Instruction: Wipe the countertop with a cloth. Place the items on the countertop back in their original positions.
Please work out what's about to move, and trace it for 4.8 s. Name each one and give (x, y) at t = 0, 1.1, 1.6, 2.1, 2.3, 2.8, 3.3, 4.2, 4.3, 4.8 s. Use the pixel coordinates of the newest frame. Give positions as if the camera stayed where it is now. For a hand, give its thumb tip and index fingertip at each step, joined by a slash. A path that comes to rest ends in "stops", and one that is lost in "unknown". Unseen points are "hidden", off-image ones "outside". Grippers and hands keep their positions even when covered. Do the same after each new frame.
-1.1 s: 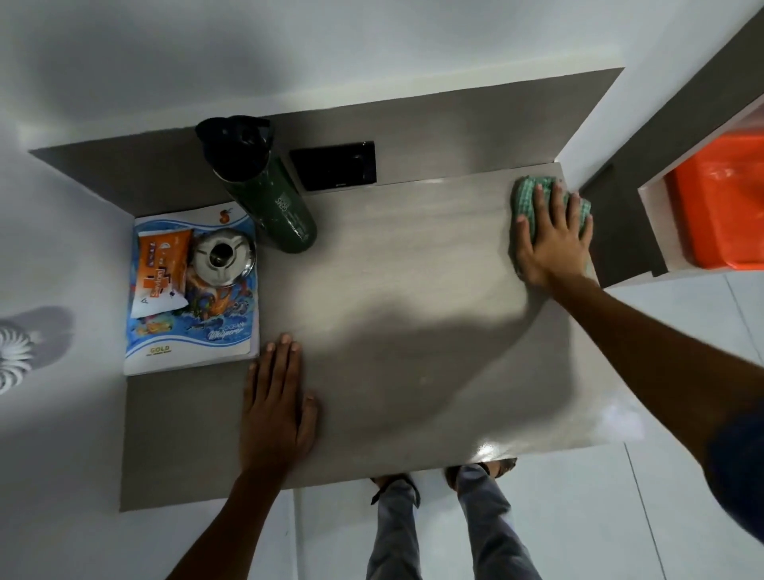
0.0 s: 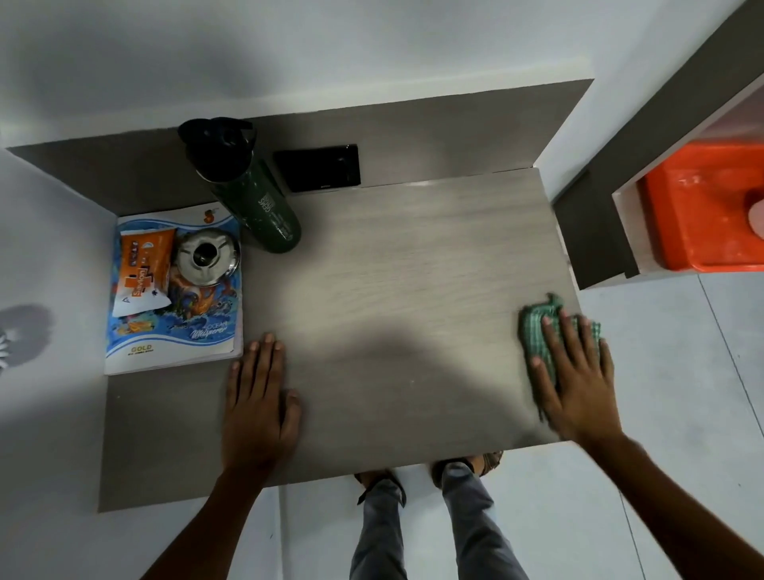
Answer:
green checkered cloth: (554, 338) (409, 376) (509, 331) (534, 322) (571, 326) (746, 277) (754, 192) (689, 201) (698, 197) (709, 223)
left hand: (288, 391)/(273, 343) (288, 391)/(273, 344) (292, 385)/(273, 342) (315, 368)/(293, 332) (360, 348)/(338, 311) (529, 329)/(504, 288) (576, 329)/(553, 281) (582, 327)/(554, 282) (581, 329)/(553, 285) (477, 348)/(444, 304)
right hand: (537, 361)/(547, 320) (386, 409)/(387, 361) (492, 356)/(502, 314) (563, 319)/(546, 307) (616, 313)/(578, 307) outside outside (716, 198)/(725, 179) (720, 190)/(729, 171) (480, 179)/(494, 140)

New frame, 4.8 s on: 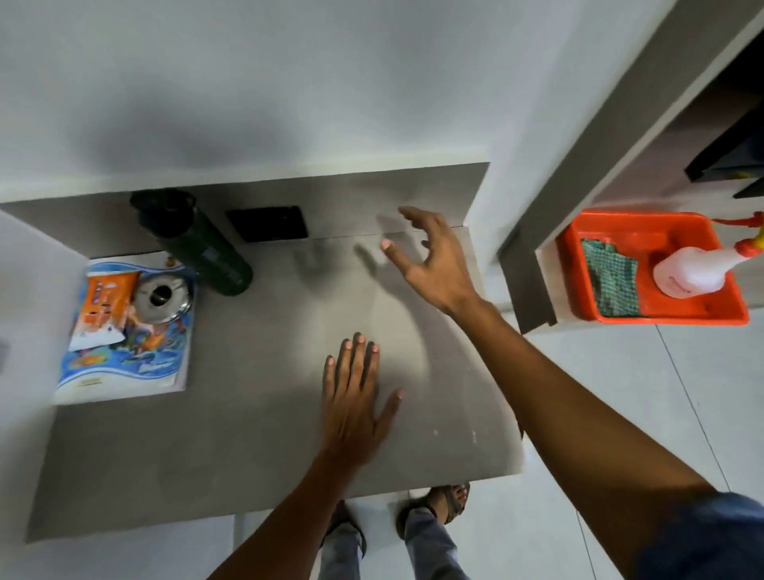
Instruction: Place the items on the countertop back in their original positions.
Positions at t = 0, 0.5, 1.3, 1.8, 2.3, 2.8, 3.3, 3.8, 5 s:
green water bottle: (197, 244) (197, 244) (229, 242) (423, 213) (449, 220) stops
orange snack packet: (104, 310) (104, 310) (104, 310) (104, 310) (104, 310) (104, 310) (104, 310) (106, 300) (253, 275)
round steel ashtray: (162, 298) (162, 298) (162, 298) (162, 298) (162, 298) (162, 298) (162, 298) (165, 299) (337, 260)
left hand: (395, 388)/(370, 346) (271, 387)/(240, 354) (264, 401)/(236, 361) (270, 406)/(240, 363) (272, 406)/(239, 362) (261, 394)/(235, 356) (108, 318)/(79, 291) (114, 316)/(84, 298) (270, 284)/(235, 269)
right hand: (381, 242)/(399, 210) (202, 295)/(239, 230) (196, 274)/(237, 225) (385, 236)/(434, 205) (413, 242)/(459, 214) (387, 311)/(423, 297) (158, 332)/(166, 267) (145, 330)/(153, 273) (309, 281)/(351, 232)

